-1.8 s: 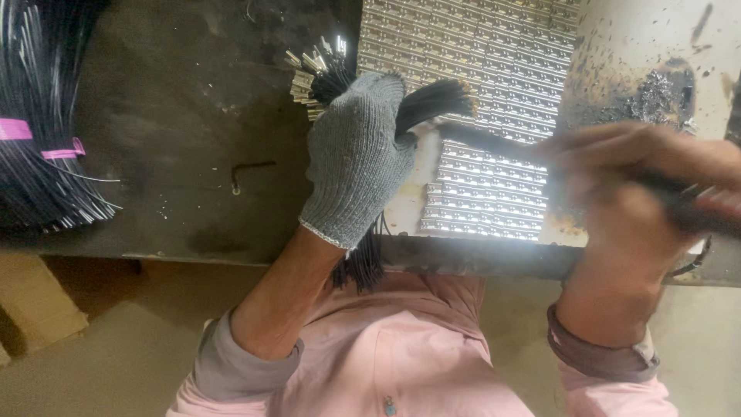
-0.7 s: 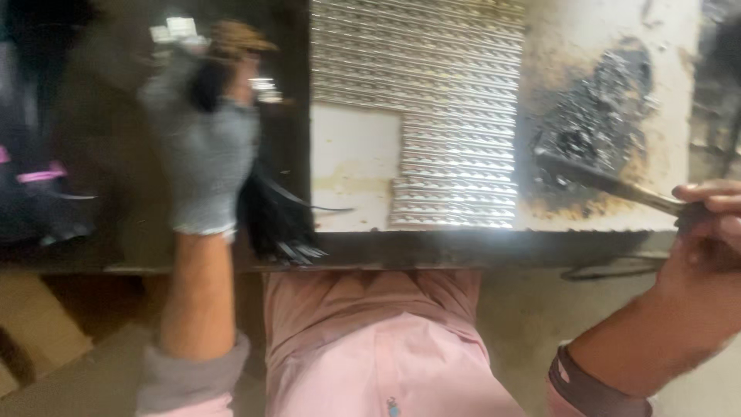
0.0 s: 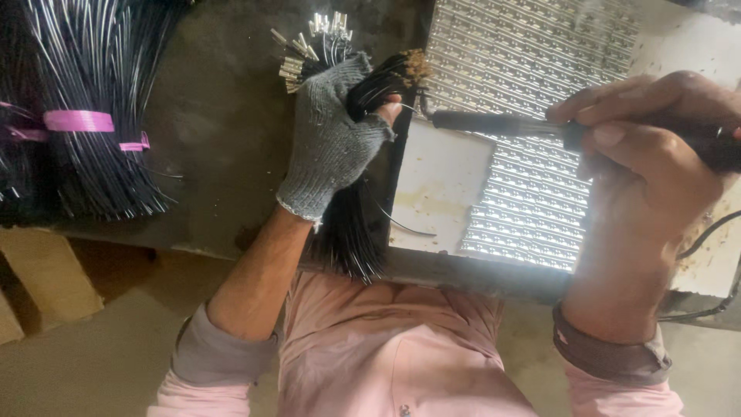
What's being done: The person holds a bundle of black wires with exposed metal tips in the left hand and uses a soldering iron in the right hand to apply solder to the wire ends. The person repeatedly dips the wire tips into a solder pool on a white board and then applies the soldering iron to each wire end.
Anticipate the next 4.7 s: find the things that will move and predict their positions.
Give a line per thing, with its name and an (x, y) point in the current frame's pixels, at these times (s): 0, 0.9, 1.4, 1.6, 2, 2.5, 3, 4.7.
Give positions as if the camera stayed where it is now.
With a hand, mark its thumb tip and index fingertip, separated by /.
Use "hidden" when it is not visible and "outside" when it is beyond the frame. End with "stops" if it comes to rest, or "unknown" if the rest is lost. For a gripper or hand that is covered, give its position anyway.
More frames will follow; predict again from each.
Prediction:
black wire bundle with metal tips: (353, 139) (353, 145) (307, 120) (289, 115) (275, 108) (342, 146) (359, 144) (360, 147)
soldering iron: (585, 134) (710, 246) outside outside outside (696, 255) (616, 164) outside
left hand: (400, 99)/(392, 100) (386, 99)/(384, 101) (318, 63)/(320, 69) (286, 49)/(286, 45) (282, 43)/(277, 33) (387, 80)/(383, 80) (410, 94)/(398, 107) (399, 95)/(396, 93)

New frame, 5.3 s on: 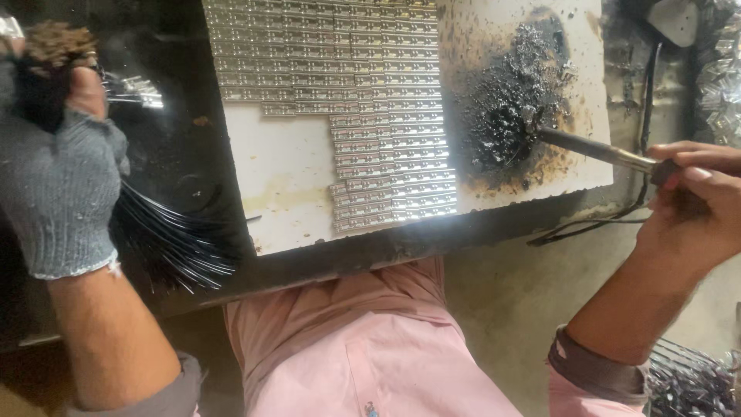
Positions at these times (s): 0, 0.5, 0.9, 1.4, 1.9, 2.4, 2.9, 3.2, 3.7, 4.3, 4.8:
black wire bundle with metal tips: (98, 156) (117, 148) (134, 155) (120, 136) (124, 141) (123, 145) (121, 144) (119, 142) (118, 144) (126, 146) (128, 146)
soldering iron: (654, 168) (650, 160) (642, 147) (641, 127) (644, 161) (653, 172) (659, 180) (661, 178) (656, 175) (649, 172) (650, 172)
left hand: (86, 75)/(102, 103) (143, 65)/(137, 72) (164, 84)/(170, 91) (134, 69)/(133, 68) (143, 84)/(140, 69) (151, 99)/(144, 98) (148, 93)/(143, 97) (147, 94)/(143, 101) (148, 100)/(148, 93) (156, 103)/(150, 97) (165, 100)/(157, 100)
right hand: (699, 181)/(683, 184) (699, 177)/(690, 184) (689, 159)/(679, 173) (692, 102)/(684, 124) (712, 154)/(700, 174) (672, 161)/(691, 177) (683, 171)/(677, 185) (701, 167)/(676, 186) (682, 164)/(667, 189) (691, 167)/(673, 192) (682, 158)/(676, 190)

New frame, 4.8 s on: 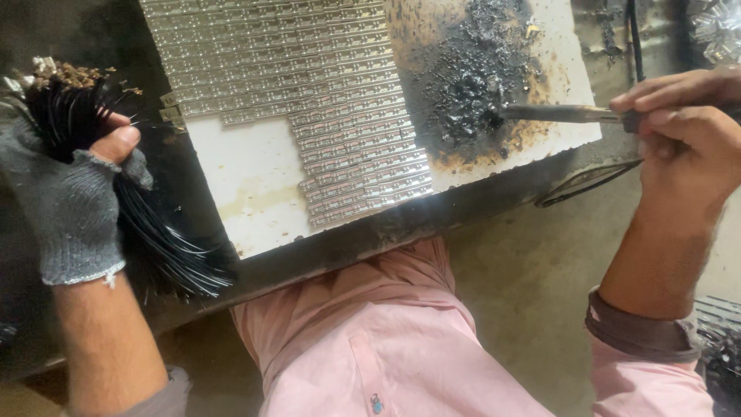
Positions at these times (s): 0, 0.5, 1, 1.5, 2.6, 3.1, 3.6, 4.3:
black wire bundle with metal tips: (106, 174) (121, 180) (129, 180) (154, 181) (175, 171) (104, 177) (170, 178) (191, 174)
soldering iron: (628, 119) (622, 117) (610, 117) (440, 98) (347, 62) (620, 125) (577, 113) (380, 77)
left hand: (134, 126)/(125, 127) (146, 121)/(138, 127) (154, 119)/(141, 121) (185, 122)/(168, 138) (211, 123)/(187, 123) (69, 134)/(67, 115) (181, 123)/(180, 123) (214, 115)/(215, 124)
right hand: (658, 98)/(659, 133) (667, 115)/(663, 135) (668, 115)/(661, 131) (502, 97)/(498, 112) (365, 59)/(366, 73) (689, 133)/(670, 134) (651, 123)/(626, 120) (422, 59)/(423, 85)

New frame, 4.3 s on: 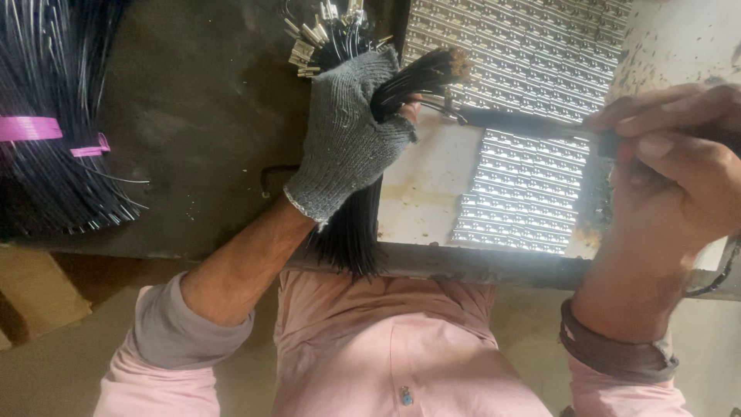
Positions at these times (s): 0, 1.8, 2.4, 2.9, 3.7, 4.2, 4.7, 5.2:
black wire bundle with metal tips: (357, 137) (322, 119) (321, 114) (328, 117) (323, 117) (317, 115) (340, 120) (343, 121)
soldering iron: (602, 139) hidden (576, 90) (560, 82) (687, 207) (734, 253) (596, 116) (584, 88)
left hand: (413, 94)/(405, 101) (355, 56)/(355, 57) (372, 65)/(366, 56) (376, 62)/(369, 58) (356, 53)/(355, 55) (352, 48)/(352, 47) (393, 69)/(388, 73) (393, 74)/(387, 77)

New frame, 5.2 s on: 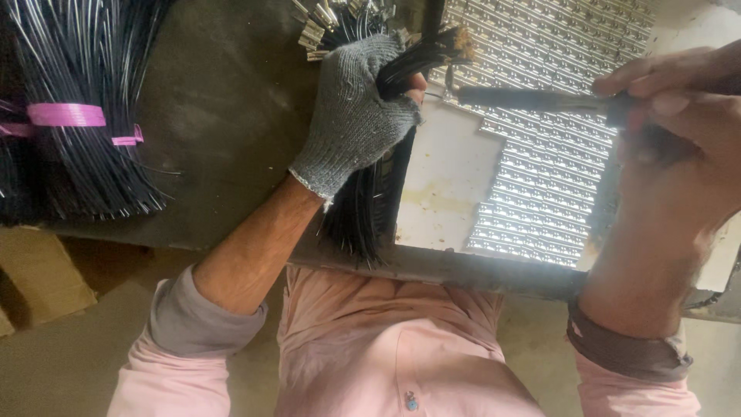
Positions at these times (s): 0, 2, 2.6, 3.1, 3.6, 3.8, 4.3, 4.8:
black wire bundle with metal tips: (368, 125) (374, 130) (379, 129) (375, 129) (352, 116) (325, 103) (379, 132) (377, 131)
soldering iron: (608, 107) (675, 212) (612, 135) (619, 143) outside outside (664, 210) (625, 142)
left hand: (421, 83)/(415, 85) (432, 86)/(423, 89) (441, 84)/(420, 90) (430, 84)/(419, 88) (364, 75)/(364, 59) (347, 49)/(342, 44) (445, 89)/(428, 95) (459, 90)/(422, 102)
right hand: (666, 112)/(654, 130) outside/(719, 238) (676, 145)/(649, 150) (640, 145)/(620, 135) outside outside (718, 246)/(698, 240) (687, 150)/(668, 165)

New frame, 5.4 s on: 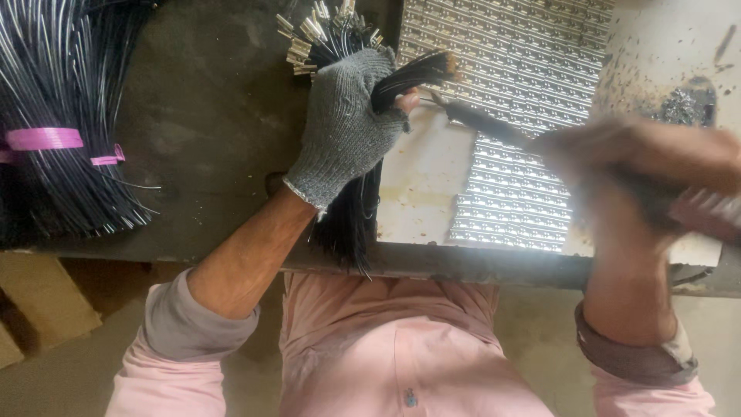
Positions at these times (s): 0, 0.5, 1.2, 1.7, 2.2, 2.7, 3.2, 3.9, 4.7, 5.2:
black wire bundle with metal tips: (353, 133) (351, 132) (356, 141) (365, 144) (372, 145) (370, 144) (312, 105) (370, 135) stops
soldering iron: (591, 166) outside (678, 224) (606, 158) (598, 159) (695, 167) (740, 271) (630, 160) (609, 126) (607, 119)
left hand: (425, 92)/(396, 101) (376, 83)/(375, 83) (399, 91)/(391, 94) (419, 107)/(415, 106) (420, 112)/(417, 112) (425, 109)/(416, 113) (328, 48)/(314, 35) (421, 81)/(421, 89) (424, 87)/(420, 89) (423, 88)/(416, 94)
right hand: (608, 156)/(598, 141) outside (729, 256)/(722, 257) (657, 159)/(645, 176) (628, 155)/(606, 152) outside/(727, 209) outside (692, 181)/(669, 185) (671, 135)/(649, 137) (660, 102)/(637, 131)

